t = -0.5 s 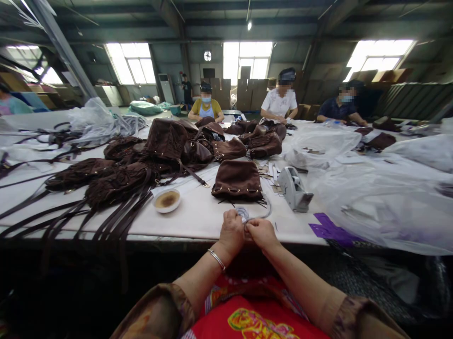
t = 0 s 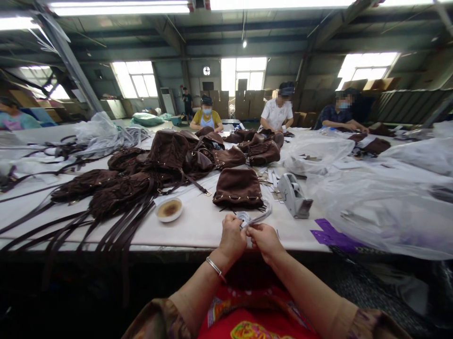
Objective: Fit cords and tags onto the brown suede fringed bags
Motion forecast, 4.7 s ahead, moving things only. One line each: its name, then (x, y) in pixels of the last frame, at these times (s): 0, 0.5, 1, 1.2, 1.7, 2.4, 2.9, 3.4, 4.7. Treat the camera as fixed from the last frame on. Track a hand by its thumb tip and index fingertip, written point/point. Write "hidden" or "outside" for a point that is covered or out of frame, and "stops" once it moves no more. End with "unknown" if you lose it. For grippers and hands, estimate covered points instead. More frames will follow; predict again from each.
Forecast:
coiled plastic-wrapped strap: (243, 220) (249, 219) (248, 228) (247, 228) (252, 220) (267, 199) stops
left hand: (243, 229)/(246, 228) (248, 232)/(248, 233) (249, 223)/(251, 231) (249, 226)/(250, 233) (254, 228)/(255, 227) (220, 188)/(223, 185) (220, 188)/(218, 190) (223, 187)/(221, 188) (226, 257)/(227, 250)
right hand: (246, 228)/(248, 231) (250, 227)/(251, 235) (251, 224)/(254, 231) (248, 227)/(253, 233) (260, 225)/(253, 227) (269, 203)/(270, 208) (232, 200)/(229, 199) (223, 204)/(218, 201) (248, 204)/(248, 209)

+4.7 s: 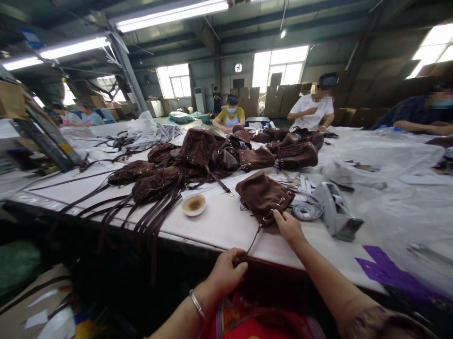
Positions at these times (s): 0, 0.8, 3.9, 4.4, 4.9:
brown strap with metal buckle: (249, 249) (266, 274) hidden hidden hidden
left hand: (246, 265)/(247, 257) (259, 260)/(257, 240) unknown
right hand: (274, 211)/(273, 216) (275, 288)/(271, 290) outside/(448, 248) outside/(448, 248) (442, 246)/(427, 247)

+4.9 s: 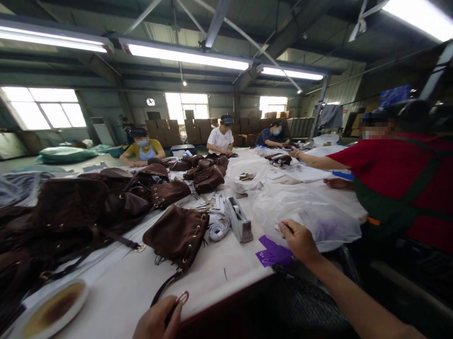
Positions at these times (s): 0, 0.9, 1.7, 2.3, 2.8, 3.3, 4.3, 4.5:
brown strap with metal buckle: hidden (168, 326) (189, 316) (204, 319) (201, 321) (212, 307) (214, 292) (211, 293)
small translucent plastic sleeve: (282, 229) outside (212, 325) (218, 310) (214, 301) (229, 278) (232, 276) (232, 274)
right hand: (280, 226)/(278, 228) outside/(195, 332) (207, 326)/(210, 338) (216, 299)/(216, 303) (208, 312)/(209, 313) (217, 285)/(219, 276) (219, 288)/(219, 281) (216, 292)/(217, 289)

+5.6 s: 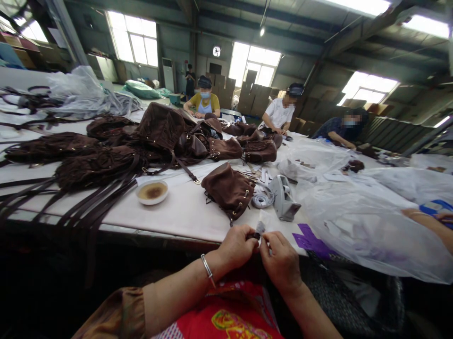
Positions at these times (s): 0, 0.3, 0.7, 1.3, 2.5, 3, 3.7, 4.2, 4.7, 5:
brown strap with metal buckle: (256, 235) (256, 235) (255, 234) (253, 235) (248, 241) (250, 233) (252, 224) (257, 231) (242, 237) (231, 257)
small translucent plastic sleeve: (262, 228) (263, 233) (260, 226) (262, 227) (257, 233) (256, 231) (255, 227) (259, 229) (243, 234) (229, 271)
left hand: (255, 242)/(258, 246) (255, 241)/(260, 243) (254, 240)/(259, 240) (249, 240)/(250, 215) (238, 241)/(236, 243) unknown
right hand: (265, 239)/(262, 240) (263, 238)/(265, 236) (263, 239)/(261, 240) (258, 243)/(254, 248) (259, 242)/(257, 245) unknown

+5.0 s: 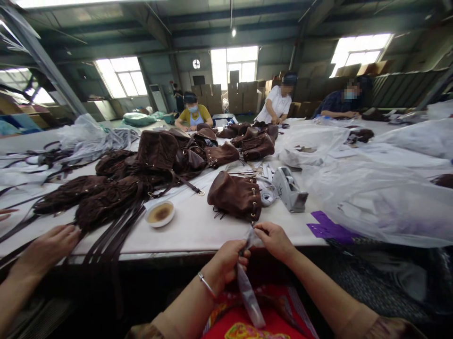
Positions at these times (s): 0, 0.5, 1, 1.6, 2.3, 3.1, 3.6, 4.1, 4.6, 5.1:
brown strap with metal buckle: (244, 264) (241, 268) (242, 268) (247, 260) (247, 266) (275, 268) (259, 238) (264, 241) stops
small translucent plastic sleeve: (245, 279) (240, 282) (242, 282) (250, 249) (250, 245) (272, 260) (257, 240) (265, 248) (266, 245) (266, 243)
left hand: (247, 242)/(250, 247) (254, 241)/(258, 252) (259, 252)/(260, 251) (259, 262)/(256, 258) (254, 245)/(253, 248) (267, 271)/(274, 268) (255, 250)/(254, 253) (256, 254)/(255, 254) (256, 245)/(257, 241) (256, 245)/(258, 244)
right hand: (257, 230)/(254, 231) (258, 226)/(258, 230) (254, 233)/(253, 236) (264, 221)/(264, 224) (268, 230)/(267, 232) (291, 280)/(285, 283) (269, 233)/(267, 235) (272, 232)/(270, 232) (273, 238)/(261, 241) (269, 238)/(264, 244)

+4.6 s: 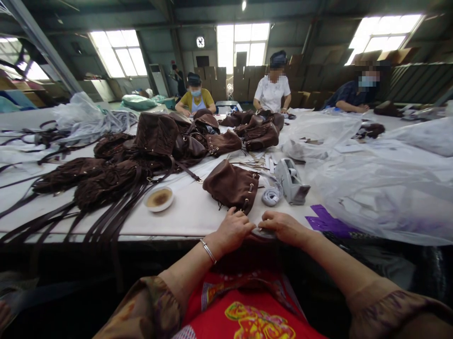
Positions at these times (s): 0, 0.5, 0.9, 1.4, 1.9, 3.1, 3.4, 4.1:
brown strap with metal buckle: (261, 232) (261, 229) (259, 222) (267, 227) (268, 228) (265, 224) stops
small translucent plastic sleeve: (263, 234) (263, 232) (261, 230) (268, 231) (270, 231) (265, 225) (266, 221) (266, 220)
left hand: (253, 234)/(254, 230) (253, 234)/(255, 233) (259, 233)/(258, 230) (267, 234)/(265, 222) (268, 234)/(263, 226) (267, 234)/(260, 228) (265, 231)/(260, 228) (264, 227)/(263, 225)
right hand: (270, 228)/(258, 230) (266, 227)/(261, 233) (265, 225)/(253, 212) (268, 222)/(265, 196) (270, 216)/(269, 215) (271, 228)/(267, 231) (273, 227)/(271, 230) (275, 227)/(273, 232)

